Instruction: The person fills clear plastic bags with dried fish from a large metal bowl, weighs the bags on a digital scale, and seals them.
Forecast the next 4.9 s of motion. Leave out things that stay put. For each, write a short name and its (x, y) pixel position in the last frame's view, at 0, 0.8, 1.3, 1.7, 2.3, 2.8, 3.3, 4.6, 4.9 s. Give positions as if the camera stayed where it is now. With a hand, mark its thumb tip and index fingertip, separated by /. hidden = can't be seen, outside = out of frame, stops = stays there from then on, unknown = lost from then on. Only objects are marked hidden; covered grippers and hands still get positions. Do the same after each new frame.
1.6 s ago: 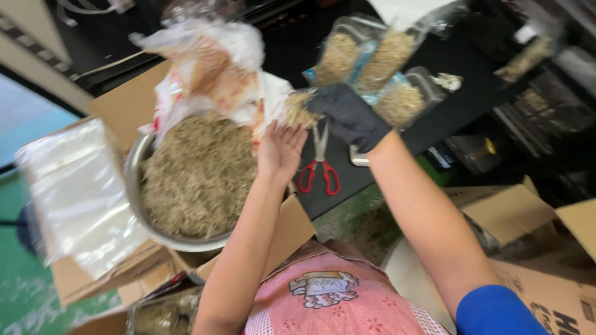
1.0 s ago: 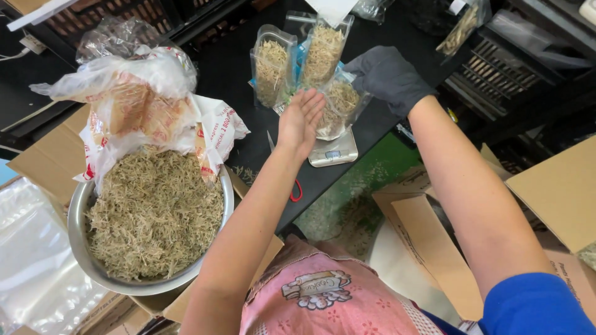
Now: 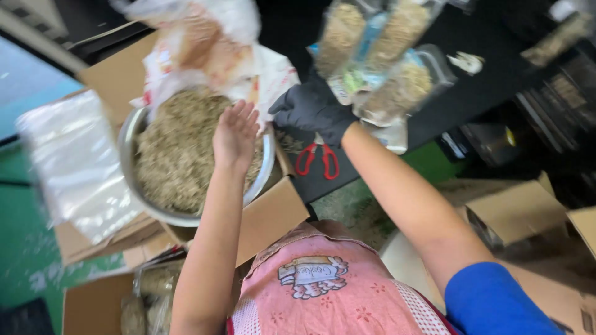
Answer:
pinch of dried fish: hidden (219, 140) (223, 134) (223, 132) (357, 77) hidden hidden hidden hidden
left hand: (228, 108)/(242, 101) (160, 165)/(172, 149) (176, 158)/(185, 141) (176, 161)/(185, 144) (313, 88)/(330, 82) (236, 85)/(243, 66) (284, 94)/(292, 85) (257, 71)/(275, 70) (155, 150)/(147, 139)
right hand: (271, 118)/(271, 112) (217, 140)/(216, 125) (219, 135)/(220, 122) (222, 133)/(222, 122) (365, 81)/(368, 67) (280, 126)/(279, 111) (303, 100)/(305, 87) (262, 50)/(255, 38) (147, 140)/(143, 138)

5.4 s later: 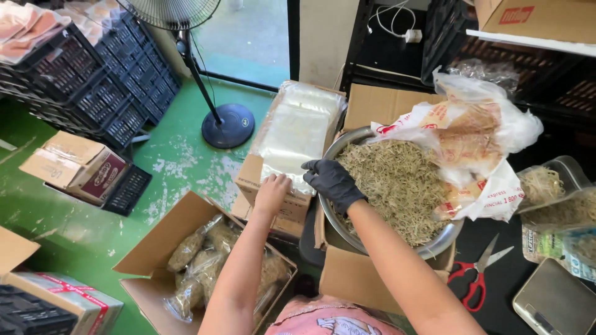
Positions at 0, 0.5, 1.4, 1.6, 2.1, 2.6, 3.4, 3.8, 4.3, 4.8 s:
clear plastic zip bag: (293, 140) (294, 142) (319, 119) (351, 138) (336, 153) (243, 226) (225, 271) (298, 202) (343, 202) (364, 162)
left hand: (285, 187)/(289, 182) (279, 202)/(285, 186) (328, 159)/(327, 160) (337, 153)/(340, 161) (330, 180)/(329, 177) (213, 236)/(201, 233) (174, 286)/(179, 283) (318, 237)/(291, 188) (362, 204)/(383, 164) (371, 167)/(333, 113)
right hand: (305, 172)/(301, 166) (302, 176)/(300, 171) (328, 149)/(323, 157) (349, 156)/(342, 162) (337, 175)/(333, 158) (258, 243)/(245, 212) (255, 267)/(249, 254) (326, 203)/(325, 182) (367, 194)/(363, 178) (368, 171)/(379, 140)

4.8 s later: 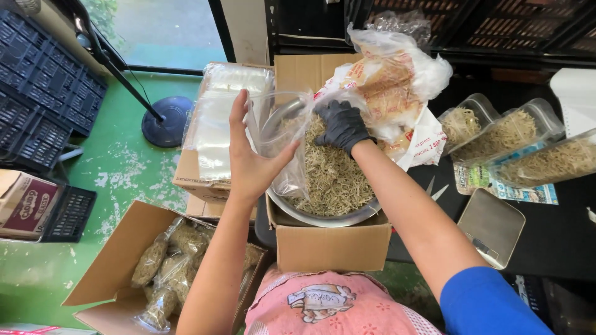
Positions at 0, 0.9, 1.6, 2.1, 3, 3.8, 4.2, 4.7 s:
clear plastic zip bag: (282, 140) (281, 139) (319, 139) (333, 147) (337, 142) (302, 131) (305, 146) (336, 142)
handful of dried fish: hidden (320, 128) (390, 73) (370, 91) hidden hidden hidden hidden
handful of dried fish: hidden hidden hidden hidden hidden hidden (349, 120) (365, 66)
left hand: (297, 143)/(240, 91) (296, 144)/(231, 94) (336, 137)/(315, 102) (355, 137)/(342, 99) (360, 134)/(338, 97) (312, 121)/(269, 104) (322, 131)/(286, 106) (362, 133)/(344, 101)
right hand: (312, 143)/(317, 109) (326, 142)/(323, 117) (397, 76)/(403, 52) (368, 95)/(365, 67) (359, 90)/(352, 84) (349, 148)/(327, 122) (348, 144)/(343, 102) (369, 86)/(365, 61)

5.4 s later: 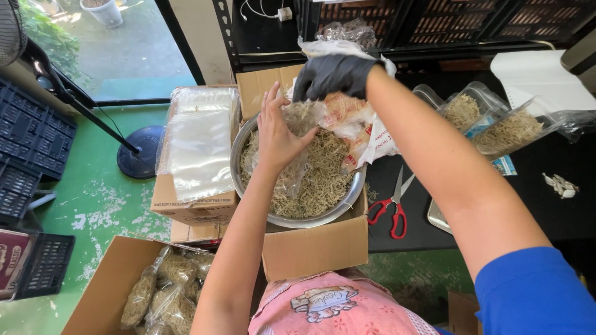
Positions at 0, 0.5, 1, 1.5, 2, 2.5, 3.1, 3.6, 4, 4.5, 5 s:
clear plastic zip bag: (296, 144) (284, 148) (293, 134) (291, 149) (285, 136) (260, 111) (270, 105) (260, 106) (262, 104) (262, 111) (263, 115)
left hand: (317, 129)/(290, 100) (292, 104)/(283, 108) (297, 116)/(286, 113) (294, 135)/(292, 124) (280, 107)/(274, 105) (269, 80)/(260, 79) (274, 69)/(265, 69) (260, 69)/(251, 69) (256, 70)/(248, 68) (253, 81)/(247, 80) (251, 85)/(246, 85)
right hand: (312, 96)/(293, 100) (302, 101)/(292, 97) (306, 84)/(293, 77) (293, 113)/(298, 114) (316, 72)/(298, 67) (310, 177)/(286, 146) (300, 179)/(289, 146) (300, 182)/(293, 135) (307, 154)/(300, 135) (315, 177)/(297, 143) (309, 178)/(306, 137)

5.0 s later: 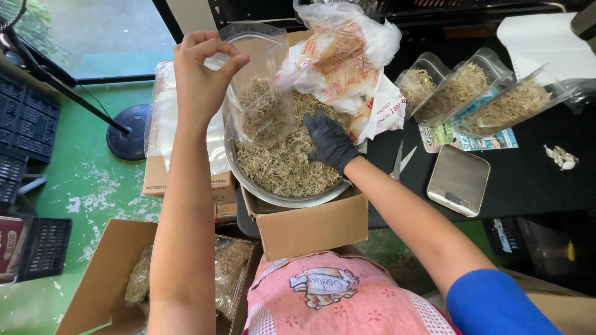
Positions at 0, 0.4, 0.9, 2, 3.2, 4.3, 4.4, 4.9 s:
clear plastic zip bag: (260, 91) (257, 100) (292, 107) (297, 112) (286, 105) (263, 95) (265, 93) (269, 111)
handful of dried fish: hidden (323, 113) (330, 4) hidden hidden hidden hidden hidden
left hand: (246, 57)/(240, 57) (244, 64)/(238, 64) (302, 71)/(296, 69) (304, 86)/(295, 85) (281, 68)/(274, 71) (247, 54)/(239, 56) (250, 55)/(243, 57) (254, 72)/(247, 74)
right hand: (309, 158)/(305, 114) (316, 118)/(319, 99) (323, 5)/outside (302, 64)/(288, 56) (326, 177)/(310, 134) (318, 133)/(317, 122) (302, 149)/(314, 124) (331, 121)/(331, 101)

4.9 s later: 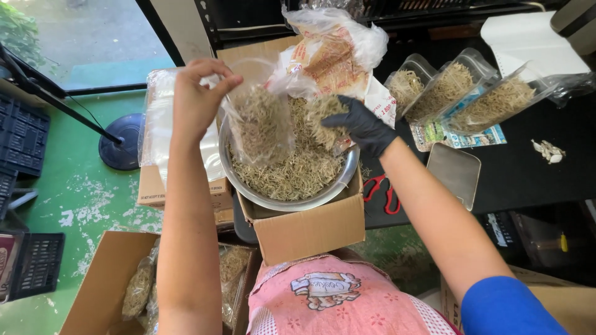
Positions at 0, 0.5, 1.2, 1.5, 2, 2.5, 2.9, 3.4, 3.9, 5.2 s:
clear plastic zip bag: (258, 116) (293, 117) (286, 122) (287, 130) (280, 117) (260, 106) (255, 93) (276, 112) (286, 124) (307, 91)
handful of dried fish: (326, 119) (307, 19) (294, 68) hidden hidden hidden hidden hidden hidden hidden
handful of dried fish: hidden hidden hidden hidden hidden hidden (310, 132) (339, 69) (285, 65) hidden
left hand: (242, 78)/(235, 81) (297, 87)/(291, 89) (292, 99)/(284, 97) (291, 103)/(289, 97) (275, 91)/(267, 90) (262, 74)/(250, 76) (248, 62)/(239, 66) (275, 81)/(266, 82) (295, 97)/(288, 96) (299, 122)/(267, 68)
right hand: (321, 123)/(320, 104) (299, 35)/outside (303, 73)/(280, 49) (294, 87)/(290, 89) (322, 57)/(311, 56) (294, 170)/(287, 137) (312, 142)/(311, 118) (349, 68)/(341, 52) (281, 78)/(275, 51) (325, 76)/(319, 69)

